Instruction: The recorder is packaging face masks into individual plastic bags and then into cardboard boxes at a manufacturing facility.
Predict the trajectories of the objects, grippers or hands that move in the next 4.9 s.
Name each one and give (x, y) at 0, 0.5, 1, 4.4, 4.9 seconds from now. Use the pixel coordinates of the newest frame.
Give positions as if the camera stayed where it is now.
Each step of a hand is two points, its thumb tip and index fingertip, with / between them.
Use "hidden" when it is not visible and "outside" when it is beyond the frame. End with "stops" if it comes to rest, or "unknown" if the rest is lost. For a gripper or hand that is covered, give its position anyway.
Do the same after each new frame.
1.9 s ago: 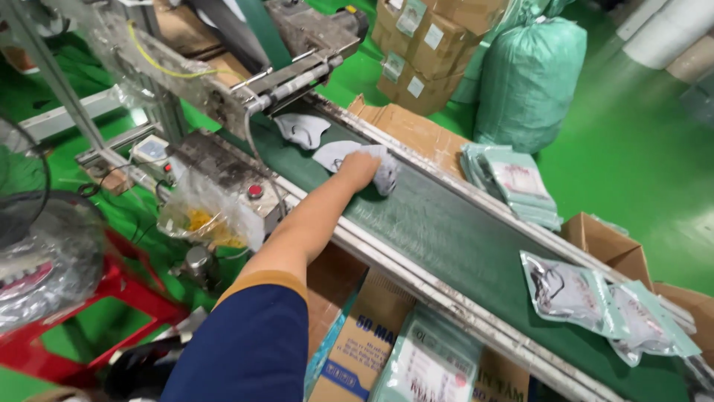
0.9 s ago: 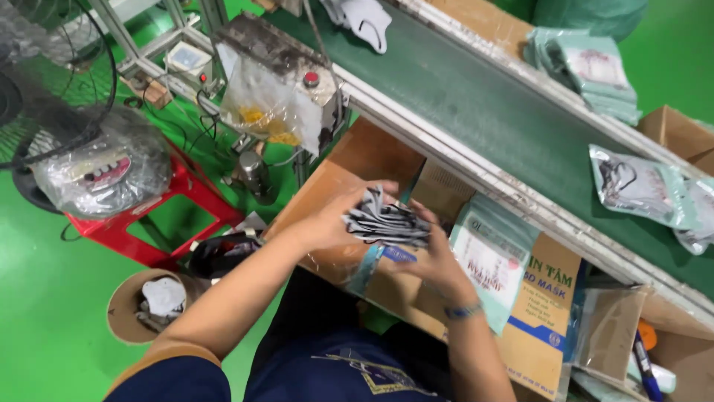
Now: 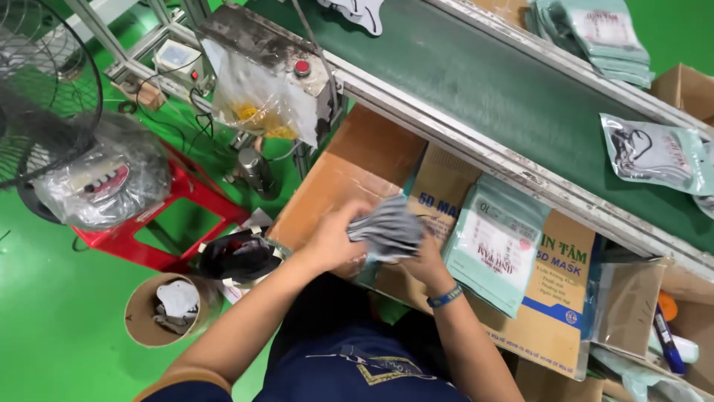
stack of grey face masks: (387, 229) (357, 213) (445, 347) hidden (679, 196)
mint green plastic mask bag: (494, 246) (494, 246) (521, 247) (448, 304) (709, 193)
left hand: (371, 246)/(371, 207) (361, 234)/(368, 211) (433, 328)/(444, 318) (424, 308)/(413, 301) (420, 116)/(434, 65)
right hand: (380, 257)/(387, 229) (482, 292)/(482, 278) (486, 286)/(484, 265) (623, 298)/(622, 299) (681, 225)/(669, 199)

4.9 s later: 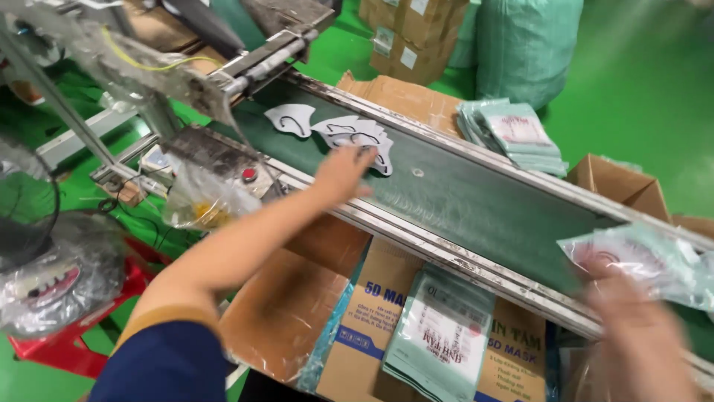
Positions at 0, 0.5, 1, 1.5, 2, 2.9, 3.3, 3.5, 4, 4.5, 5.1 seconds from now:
mint green plastic mask bag: (627, 257) (608, 251) stops
stack of grey face masks: (359, 140) (359, 134) (377, 128) (394, 280) (390, 314) (382, 322) (333, 300) (327, 294) (320, 334) (324, 326) (379, 342)
single grey face mask: (290, 118) (290, 118) (290, 118) (290, 118) (290, 118) (371, 300) hidden hidden hidden hidden hidden
left hand: (370, 195)/(376, 152) (357, 152)/(372, 134) (366, 143)/(368, 128) (339, 301)/(322, 224) (368, 200)/(366, 186) (343, 332)/(358, 330) (312, 333)/(324, 264) (313, 326)/(316, 272) (314, 344)/(321, 297) (320, 324)/(323, 299) (347, 391)/(367, 331)
right hand: (603, 291)/(593, 264) (391, 331)/(385, 322) (428, 332)/(451, 277) (405, 324)/(406, 302) (398, 324)/(401, 311) (419, 310)/(396, 302) (343, 324)/(350, 291) (337, 321)/(344, 291) (321, 347)/(336, 302) (333, 331)/(339, 304) (344, 373)/(344, 356)

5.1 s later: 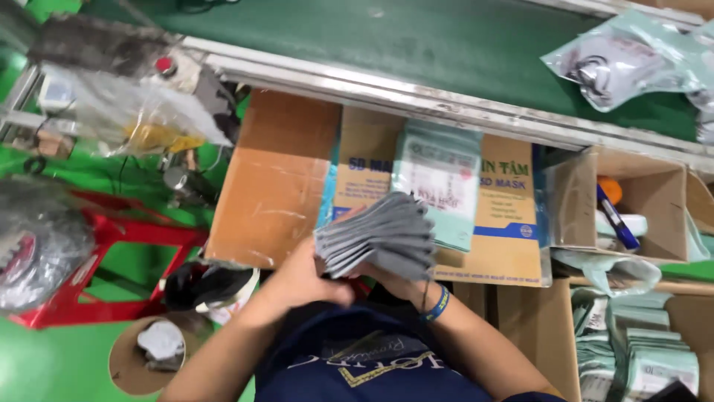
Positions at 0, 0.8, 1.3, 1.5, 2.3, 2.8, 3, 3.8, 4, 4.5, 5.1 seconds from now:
stack of grey face masks: (377, 238) (415, 300) (411, 271) (400, 240) (417, 270) (425, 284) (429, 290) (451, 327) (435, 320) (431, 284) (565, 45)
mint green plastic mask bag: (437, 182) (426, 192) (460, 212) (437, 232) (403, 271) (395, 305) (404, 314) (451, 317) (438, 307) (432, 274) (555, 51)
left hand: (356, 291)/(363, 232) (391, 293)/(405, 279) (388, 265)/(407, 253) (377, 238)/(388, 221) (401, 286)/(408, 282) (365, 318)/(363, 277) (364, 319)/(374, 300) (399, 305)/(399, 297) (417, 296)/(417, 288) (405, 246)/(394, 242) (341, 33)/outside
right hand: (351, 273)/(347, 259) (421, 228)/(425, 212) (446, 225)/(437, 215) (444, 229)/(434, 212) (374, 335)/(375, 322) (398, 318)/(399, 296) (395, 323)/(398, 308) (489, 300)/(481, 279) (454, 293)/(453, 285) (545, 242)/(533, 241) (592, 213)/(591, 206)

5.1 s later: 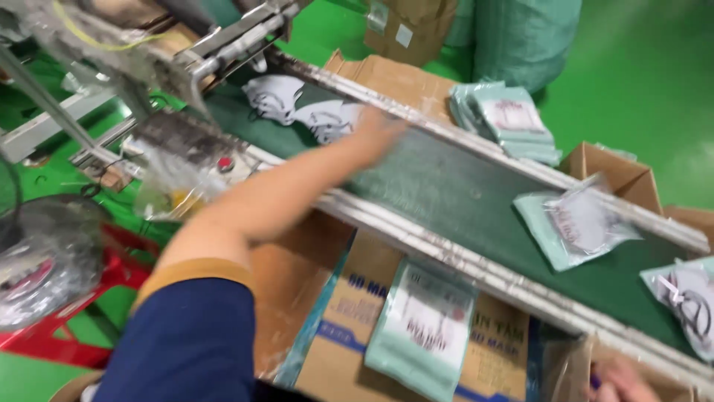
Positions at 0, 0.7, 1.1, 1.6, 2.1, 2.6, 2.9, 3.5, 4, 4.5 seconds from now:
stack of grey face masks: (332, 121) (400, 163) (356, 270) (314, 303) (330, 330) outside outside (396, 312) outside hidden
mint green plastic mask bag: (424, 326) (424, 326) (424, 326) (424, 326) (424, 326) (424, 326) (448, 310) (460, 324) outside (361, 375)
left hand: (398, 148)/(410, 120) (400, 173)/(395, 142) (334, 301)/(353, 238) (309, 321)/(316, 279) (308, 359)/(331, 310) outside/(396, 380) (393, 391)/(404, 381) (388, 319)/(394, 304) outside (325, 334)/(325, 329)
right hand: (599, 381)/(598, 373) (394, 285)/(431, 243) (362, 295)/(373, 272) (317, 322)/(328, 290) (323, 352)/(327, 335) (432, 348)/(432, 333) (431, 337)/(425, 321) (398, 332)/(410, 297) outside/(365, 368) (386, 400)/(390, 392)

